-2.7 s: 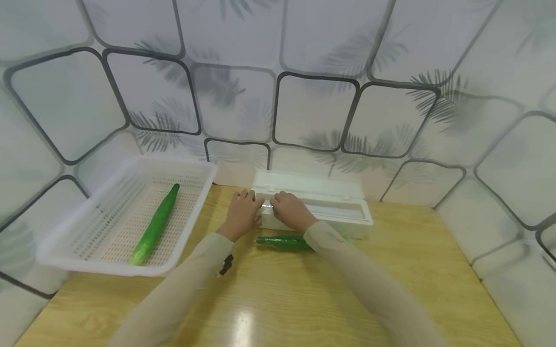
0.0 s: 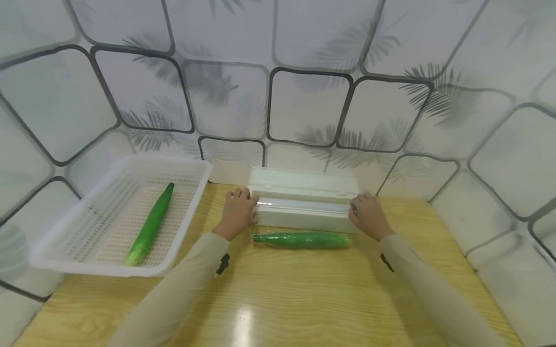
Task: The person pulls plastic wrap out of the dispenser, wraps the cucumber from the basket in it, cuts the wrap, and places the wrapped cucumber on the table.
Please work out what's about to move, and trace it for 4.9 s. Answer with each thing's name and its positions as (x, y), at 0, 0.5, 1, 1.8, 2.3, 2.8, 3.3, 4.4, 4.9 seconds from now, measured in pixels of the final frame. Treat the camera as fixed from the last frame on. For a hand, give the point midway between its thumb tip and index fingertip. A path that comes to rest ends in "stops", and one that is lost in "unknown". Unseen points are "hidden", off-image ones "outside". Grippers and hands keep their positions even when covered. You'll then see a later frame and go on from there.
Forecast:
green cucumber in plastic wrap: (301, 240) (301, 240) (301, 240) (301, 240) (299, 238) (299, 252) (300, 268) (305, 262) (304, 261)
small green cutter slider: (354, 209) (357, 211) (363, 213) stops
left hand: (256, 208) (256, 208) (254, 208) (255, 208) (255, 208) (250, 205) (281, 266) (279, 259) (278, 253)
right hand: (350, 209) (353, 210) (358, 212) (335, 218) (305, 237) (307, 249) (310, 265) (332, 263) (328, 263)

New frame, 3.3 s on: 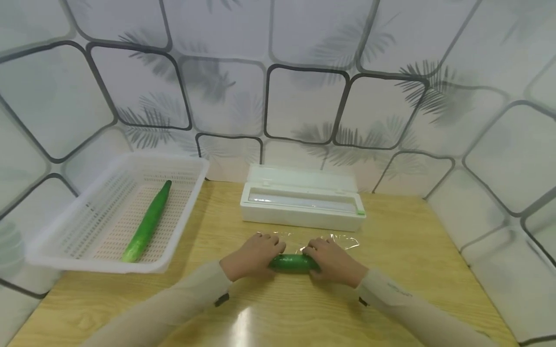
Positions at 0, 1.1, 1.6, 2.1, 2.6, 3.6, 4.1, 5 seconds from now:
green cucumber in plastic wrap: (297, 263) (302, 257) (301, 257) (301, 256) (300, 255) (301, 249) stops
left hand: (278, 262) (276, 255) (275, 249) (275, 253) (276, 252) (278, 244) (276, 242) (268, 238)
right hand: (307, 261) (329, 258) (325, 259) (325, 259) (321, 255) (321, 251) (321, 250) (330, 249)

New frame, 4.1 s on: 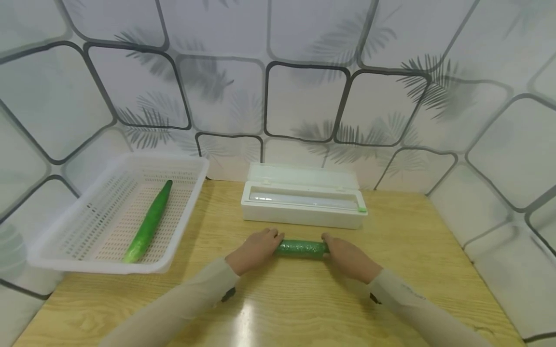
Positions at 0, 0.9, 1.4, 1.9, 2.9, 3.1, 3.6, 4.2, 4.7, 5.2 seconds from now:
left hand: (278, 241) (270, 236) (267, 237) (270, 238) (265, 235) stops
right hand: (323, 248) (332, 247) (333, 250) (334, 247) (335, 247) (337, 245) (337, 244) (338, 243) (338, 239) (333, 242)

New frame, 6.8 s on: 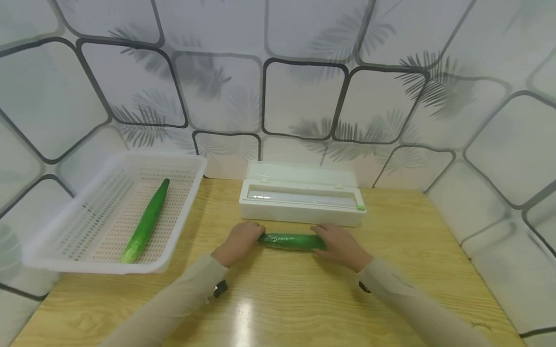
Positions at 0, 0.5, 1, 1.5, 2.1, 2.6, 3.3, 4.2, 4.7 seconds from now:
green cucumber in plastic wrap: (301, 242) (297, 245) (326, 256) (397, 252) (409, 240) (414, 244) (427, 256) stops
left hand: (260, 238) (259, 233) (255, 205) (253, 202) (253, 203) (255, 200) (272, 202) (268, 195) (263, 190)
right hand: (312, 239) (290, 242) (330, 248) (397, 249) (407, 238) unknown

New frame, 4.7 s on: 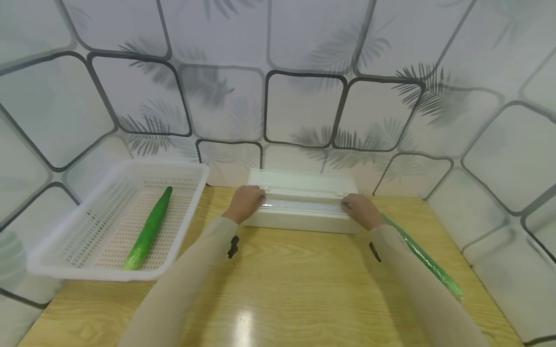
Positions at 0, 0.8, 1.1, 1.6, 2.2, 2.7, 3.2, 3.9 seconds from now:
left hand: (264, 198) (263, 192) (261, 190) (260, 190) (259, 189) (259, 188) stops
right hand: (341, 206) (346, 199) (348, 196) (351, 195) (354, 194) (358, 192) (362, 190) (367, 187)

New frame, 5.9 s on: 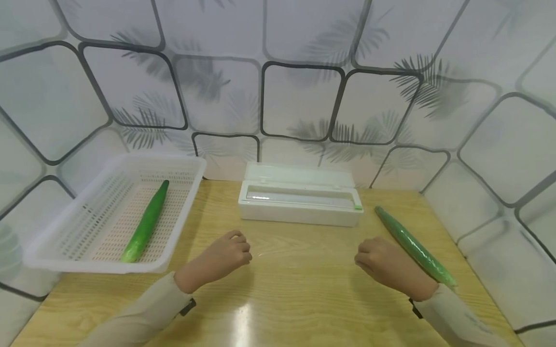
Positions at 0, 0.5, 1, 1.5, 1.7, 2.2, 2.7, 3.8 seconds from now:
clear plastic wrap sheet: (302, 232) (307, 202) (309, 196) (305, 219) (302, 240) (299, 247) stops
left hand: (248, 258) (250, 201) (249, 189) (246, 232) (245, 266) (244, 276) (247, 272) (239, 262)
right hand: (358, 261) (370, 204) (374, 194) (371, 235) (360, 270) (346, 285) (343, 281) (354, 200)

